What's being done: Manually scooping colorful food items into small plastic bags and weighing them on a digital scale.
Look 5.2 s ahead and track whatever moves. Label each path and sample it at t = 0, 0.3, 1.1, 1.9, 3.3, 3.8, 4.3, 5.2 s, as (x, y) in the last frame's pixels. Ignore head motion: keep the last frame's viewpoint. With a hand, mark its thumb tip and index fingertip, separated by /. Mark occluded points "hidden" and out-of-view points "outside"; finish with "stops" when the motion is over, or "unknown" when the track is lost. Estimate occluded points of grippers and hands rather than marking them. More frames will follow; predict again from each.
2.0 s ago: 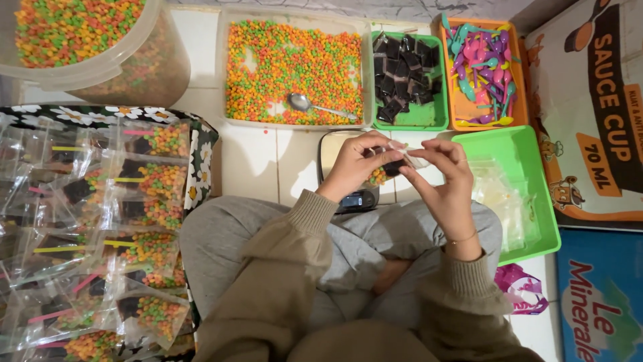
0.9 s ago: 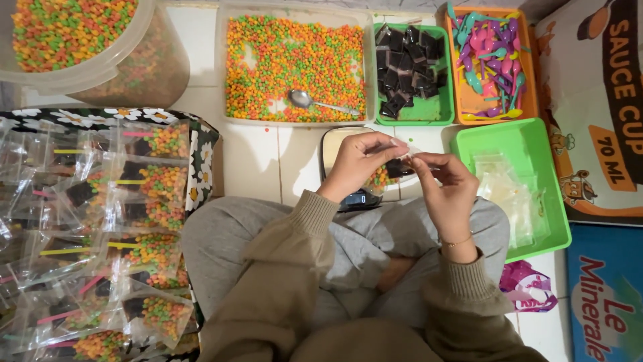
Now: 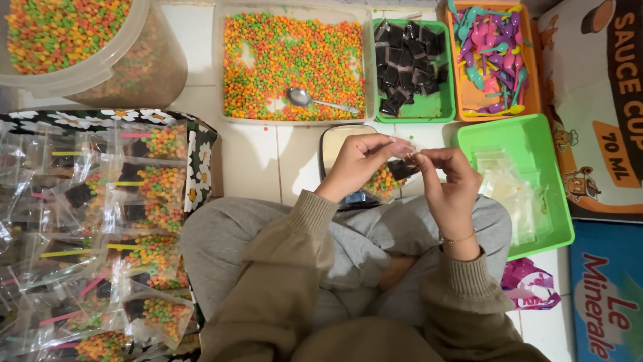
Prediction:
clear bag of colorful cereal with dark sachet: (391, 174) (387, 174) (394, 184) (343, 137) (61, 302) hidden hidden hidden
left hand: (400, 145)/(405, 148) (399, 145)/(401, 146) (400, 161)/(401, 159) (335, 121)/(338, 114) (4, 317)/(4, 318) (10, 301)/outside unknown
right hand: (419, 156)/(423, 154) (413, 161)/(417, 158) (410, 163)/(415, 162) (431, 154)/(437, 136) (428, 162)/(427, 149) (431, 178)/(433, 163) (559, 222)/(567, 216) (531, 235)/(534, 235)

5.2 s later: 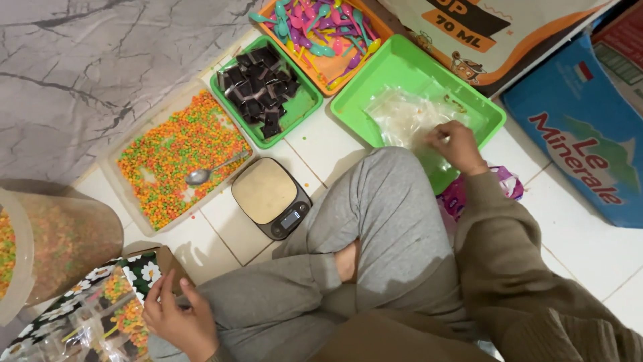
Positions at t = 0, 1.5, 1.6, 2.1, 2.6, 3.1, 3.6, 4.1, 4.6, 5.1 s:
small clear zip bag: (427, 131) (277, 138) (276, 138) (279, 142) (252, 125) (256, 116) (279, 143) (260, 118) (254, 121) (248, 129)
small pink plastic spoon: hidden hidden hidden hidden hidden hidden hidden hidden (281, 26) (245, 107)
left hand: (186, 282)/(175, 272) (257, 136)/(264, 133) (258, 136)/(265, 132) (273, 147)/(270, 133) (257, 137)/(259, 131) (256, 135)/(253, 130) (294, 162)/(274, 113) (285, 126)/(246, 87) (277, 126)/(236, 87) (267, 138)/(226, 98)
right hand: (428, 142)/(432, 138) (284, 126)/(277, 129) (285, 126)/(277, 129) (286, 124)/(278, 123) (262, 137)/(262, 126) (272, 133)/(274, 132) (289, 135)/(285, 128) (284, 50)/(282, 44) (287, 32)/(291, 30) (266, 93)/(258, 91)

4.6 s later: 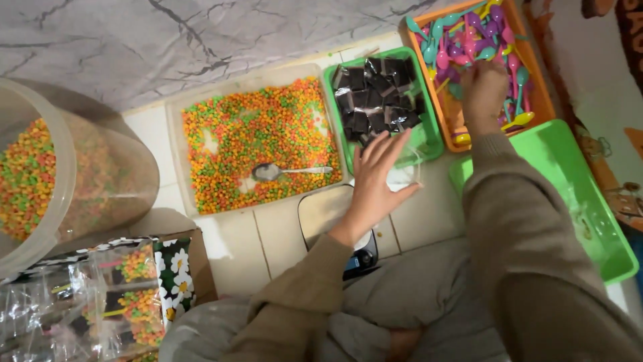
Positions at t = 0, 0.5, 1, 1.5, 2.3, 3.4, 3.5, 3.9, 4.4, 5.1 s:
small clear zip bag: (402, 173) (390, 178) (392, 186) (372, 184) (146, 198) (148, 191) (151, 188) (186, 181) (169, 175) (161, 178)
small pink plastic spoon: (466, 61) (426, 176) (403, 173) (373, 178) (151, 204) (155, 197) (157, 195) (191, 190) (176, 188) (165, 188)
metal spoon: (283, 171) (283, 171) (283, 171) (283, 171) (282, 178) (229, 190) (230, 179) (207, 144) (219, 133) (234, 188)
left hand: (421, 189)/(409, 131) (400, 193)/(392, 139) (405, 195)/(398, 145) (379, 209)/(375, 159) (168, 206)/(122, 178) (173, 200)/(116, 176) (175, 197)/(121, 174) (205, 195)/(165, 165) (190, 179)/(154, 165) (183, 180)/(126, 165)
right hand: (469, 71)/(475, 71) (463, 176)/(458, 171) (395, 173)/(408, 171) (377, 182)/(391, 178) (306, 184)/(303, 180) (241, 179)/(242, 184) (249, 165)/(250, 173) (220, 117)/(231, 130) (228, 120)/(235, 128) (249, 169)/(246, 174)

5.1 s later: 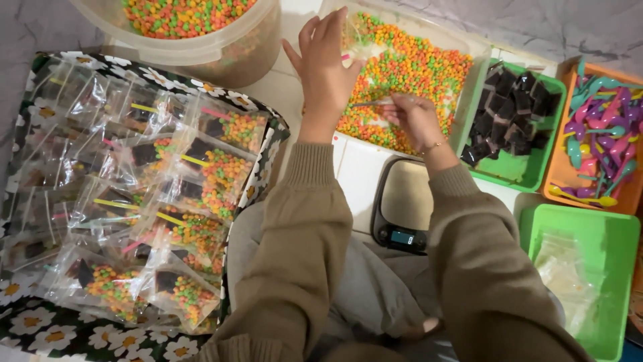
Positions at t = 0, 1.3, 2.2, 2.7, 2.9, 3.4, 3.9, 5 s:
small clear zip bag: (351, 46) (369, 52) (367, 53) (370, 56) (369, 59) (367, 70) (442, 102) (425, 211)
small pink plastic spoon: (346, 57) hidden hidden hidden hidden hidden hidden (430, 213)
metal spoon: (364, 104) (399, 99) (418, 89) (434, 43) (431, 45) (402, 132) (401, 144) (401, 144)
left hand: (358, 63)/(345, 11) (372, 58)/(374, 39) (367, 73)/(362, 23) (376, 75)/(362, 26) (376, 74)/(360, 27) (383, 55)/(374, 41) (451, 122)/(455, 81) (393, 192)/(371, 143)
right hand: (398, 96)/(389, 99) (433, 95)/(422, 98) (465, 96)/(452, 95) (489, 42)/(467, 47) (473, 55)/(458, 52) (438, 134)/(429, 135) (444, 139)/(475, 107) (451, 230)/(459, 222)

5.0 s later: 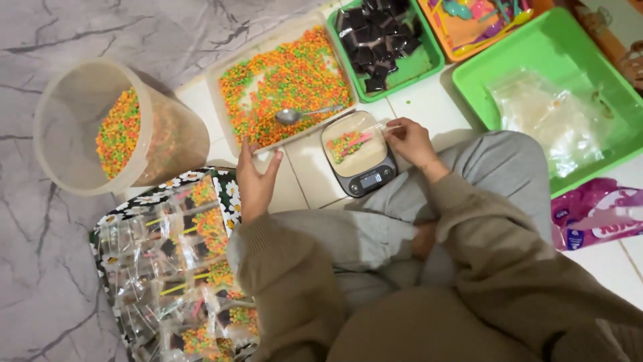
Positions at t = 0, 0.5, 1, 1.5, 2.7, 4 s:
small clear zip bag: (354, 142) (349, 145) (348, 144) (349, 131) (292, 75) (298, 79)
small pink plastic spoon: (359, 140) (355, 143) (354, 144) hidden hidden (301, 86)
dark chocolate sachet: hidden hidden hidden hidden (326, 16) (302, 80)
left hand: (282, 153)/(244, 136) (288, 157)/(260, 145) (307, 163)/(282, 143) (362, 149)/(346, 104) (313, 82)/(277, 57) (294, 70)/(295, 67)
right hand: (387, 137)/(389, 126) (392, 127)/(393, 120) (375, 137)/(380, 131) (362, 129)/(365, 125) (337, 21)/(339, 14) (311, 57)/(304, 71)

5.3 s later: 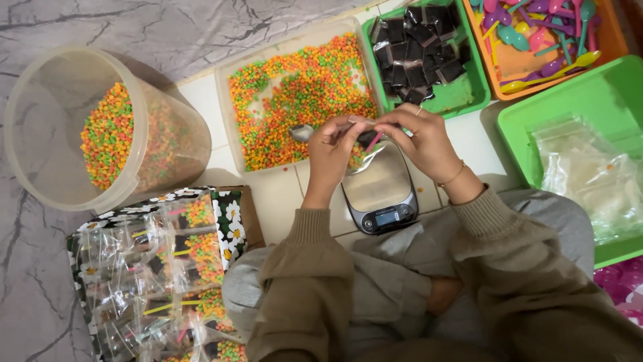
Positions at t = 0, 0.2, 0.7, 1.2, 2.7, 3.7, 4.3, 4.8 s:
small clear zip bag: (364, 146) (364, 147) (366, 152) (364, 146) (147, 358) hidden hidden hidden
small pink plastic spoon: (374, 142) (374, 143) (373, 148) (369, 141) (138, 357) hidden hidden hidden
dark chocolate sachet: (366, 138) (366, 139) (367, 142) (365, 139) outside hidden hidden hidden
left hand: (365, 124)/(363, 119) (365, 124)/(364, 120) (368, 128)/(368, 127) (361, 129)/(363, 125) outside (208, 263)/(175, 270) (347, 179)/(342, 171) (355, 182)/(350, 170)
right hand: (379, 127)/(378, 123) (379, 128)/(378, 125) (377, 129)/(377, 130) (379, 122)/(381, 118) (442, 147)/(439, 145) (540, 159)/(541, 147) (583, 175)/(602, 169) (563, 187)/(602, 178)

